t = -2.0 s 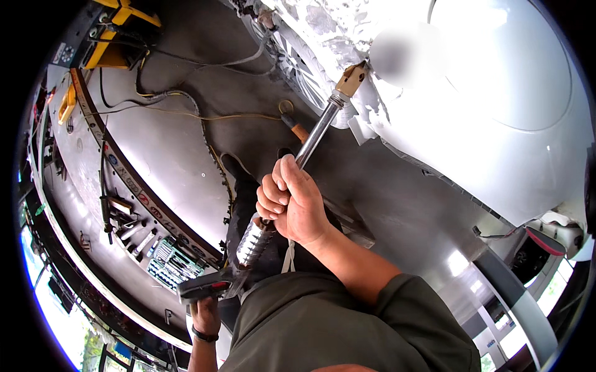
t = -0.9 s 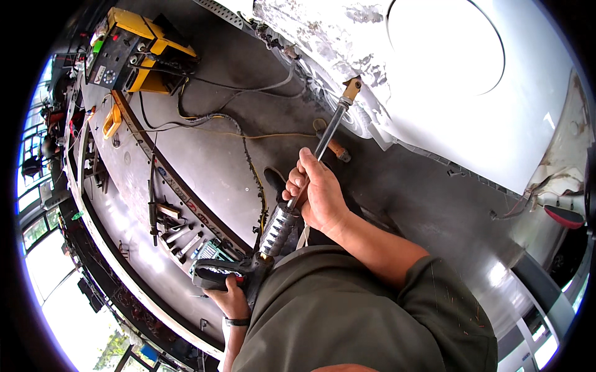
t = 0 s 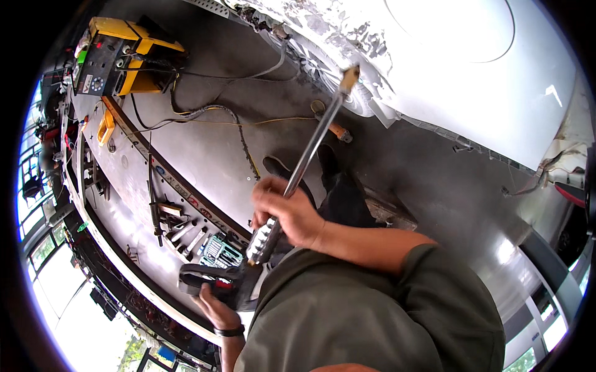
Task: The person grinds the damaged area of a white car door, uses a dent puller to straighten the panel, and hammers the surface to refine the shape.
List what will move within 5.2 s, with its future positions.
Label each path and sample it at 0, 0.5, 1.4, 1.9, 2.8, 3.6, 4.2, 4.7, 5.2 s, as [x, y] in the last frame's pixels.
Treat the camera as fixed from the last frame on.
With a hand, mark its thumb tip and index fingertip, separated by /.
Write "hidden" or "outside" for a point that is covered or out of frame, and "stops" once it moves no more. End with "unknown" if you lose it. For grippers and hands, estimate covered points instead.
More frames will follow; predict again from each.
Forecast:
slide-hammer dent puller: [287, 194] [289, 181] [271, 172] [269, 170] [289, 166] [326, 171] [319, 169] [306, 162] [300, 179]
left hand: [205, 285]/[200, 277] [220, 267]/[206, 259] [192, 263]/[185, 256] [185, 276]/[178, 264] [214, 239]/[221, 237] [270, 246]/[272, 245] [256, 251]/[257, 249] [241, 258]/[240, 246] [231, 246]/[237, 244]
right hand: [256, 193]/[257, 196] [260, 174]/[261, 178] [244, 169]/[244, 171] [269, 128]/[260, 138] [268, 157]/[273, 144] [305, 156]/[312, 152] [301, 151]/[308, 151] [292, 128]/[285, 130] [259, 189]/[259, 188]

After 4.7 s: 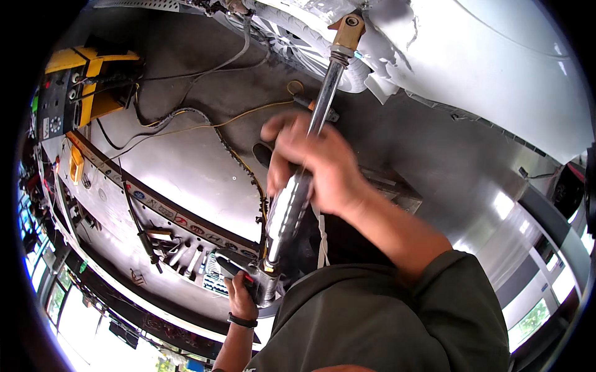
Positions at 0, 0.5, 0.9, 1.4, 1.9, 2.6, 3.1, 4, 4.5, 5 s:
slide-hammer dent puller: [301, 167] [294, 184] [295, 172] [298, 173] [301, 172] [294, 166] [286, 179] [275, 176] [283, 178] [280, 175]
left hand: [248, 282]/[243, 270] [232, 269]/[239, 264] [233, 259]/[247, 256] [235, 260]/[250, 259] [237, 262]/[248, 260] [227, 264]/[239, 263] [226, 268]/[240, 265] [214, 276]/[236, 278] [222, 274]/[240, 275] [230, 277]/[246, 281]
right hand: [281, 141]/[269, 143] [251, 222]/[251, 220] [252, 205]/[252, 206] [253, 203]/[253, 206] [252, 207]/[254, 206] [285, 107]/[269, 114] [244, 221]/[245, 220] [285, 91]/[258, 101] [243, 221]/[239, 222] [244, 217]/[241, 218]

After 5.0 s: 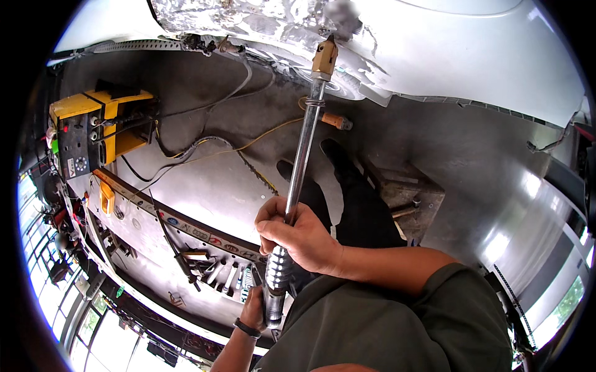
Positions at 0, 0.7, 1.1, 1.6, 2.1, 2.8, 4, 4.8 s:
slide-hammer dent puller: [295, 189] [288, 185] [278, 176] [295, 184] [289, 182] [282, 181] [294, 183] [308, 186]
left hand: [262, 285]/[277, 288] [253, 276]/[272, 278] [231, 279]/[241, 277] [269, 270]/[288, 272] [272, 278]/[290, 282] [273, 278]/[289, 287] [277, 267]/[294, 272] [288, 280]/[289, 281]
right hand: [261, 227]/[259, 229] [259, 221]/[256, 216] [260, 199]/[258, 198] [279, 222]/[286, 216] [275, 222]/[280, 220] [269, 225]/[272, 221] [281, 236]/[288, 218] [305, 235]/[307, 215]

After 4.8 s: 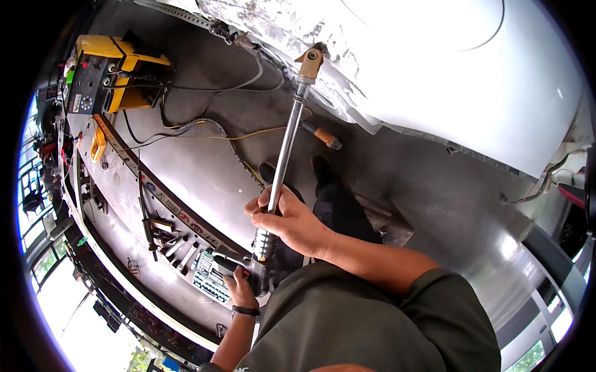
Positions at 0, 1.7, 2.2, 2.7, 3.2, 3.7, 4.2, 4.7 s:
slide-hammer dent puller: [277, 184] [279, 180] [282, 180] [279, 180] [278, 195] [282, 186] [275, 191] [261, 196]
left hand: [238, 269]/[239, 271] [229, 261]/[226, 251] [247, 256]/[260, 260] [244, 256]/[257, 261] [238, 260]/[252, 265] [236, 262]/[244, 265] [237, 282]/[236, 273] [210, 284]/[222, 284]
right hand: [256, 220]/[264, 204] [250, 200]/[255, 197] [251, 206]/[256, 204] [246, 206]/[251, 205] [239, 218]/[240, 216] [238, 206]/[240, 206] [241, 209]/[240, 210] [235, 195]/[232, 193]

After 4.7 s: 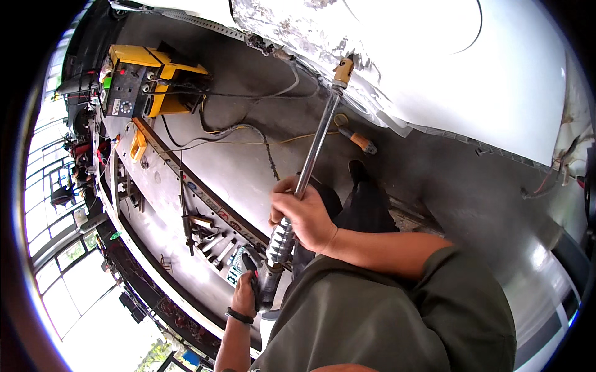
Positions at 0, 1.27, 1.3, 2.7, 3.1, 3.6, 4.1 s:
slide-hammer dent puller: [300, 191] [299, 199] [298, 200] [256, 182] stops
left hand: [246, 274]/[257, 275] [273, 71]/[313, 42] [286, 54]/[332, 31] [298, 14]/[338, 2] [281, 28]/[309, 12] [298, 22]/outside [281, 40]/[311, 28]
right hand: [278, 183]/[275, 183] [329, 207]/[314, 198] [326, 209]/[312, 199] [279, 195]/[268, 186] [281, 194]/[271, 185] [283, 194]/[273, 186] [284, 189]/[272, 183]

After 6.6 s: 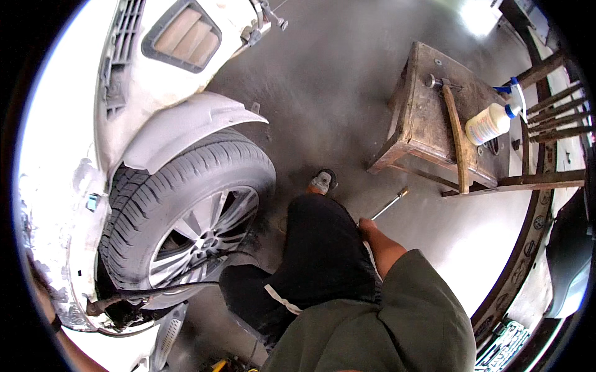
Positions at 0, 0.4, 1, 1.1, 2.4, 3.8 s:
right hand: [357, 232]/[361, 226] [356, 229]/[357, 225] [438, 143]/[449, 127] [440, 142]/[453, 125] [54, 228]/[74, 88] unknown

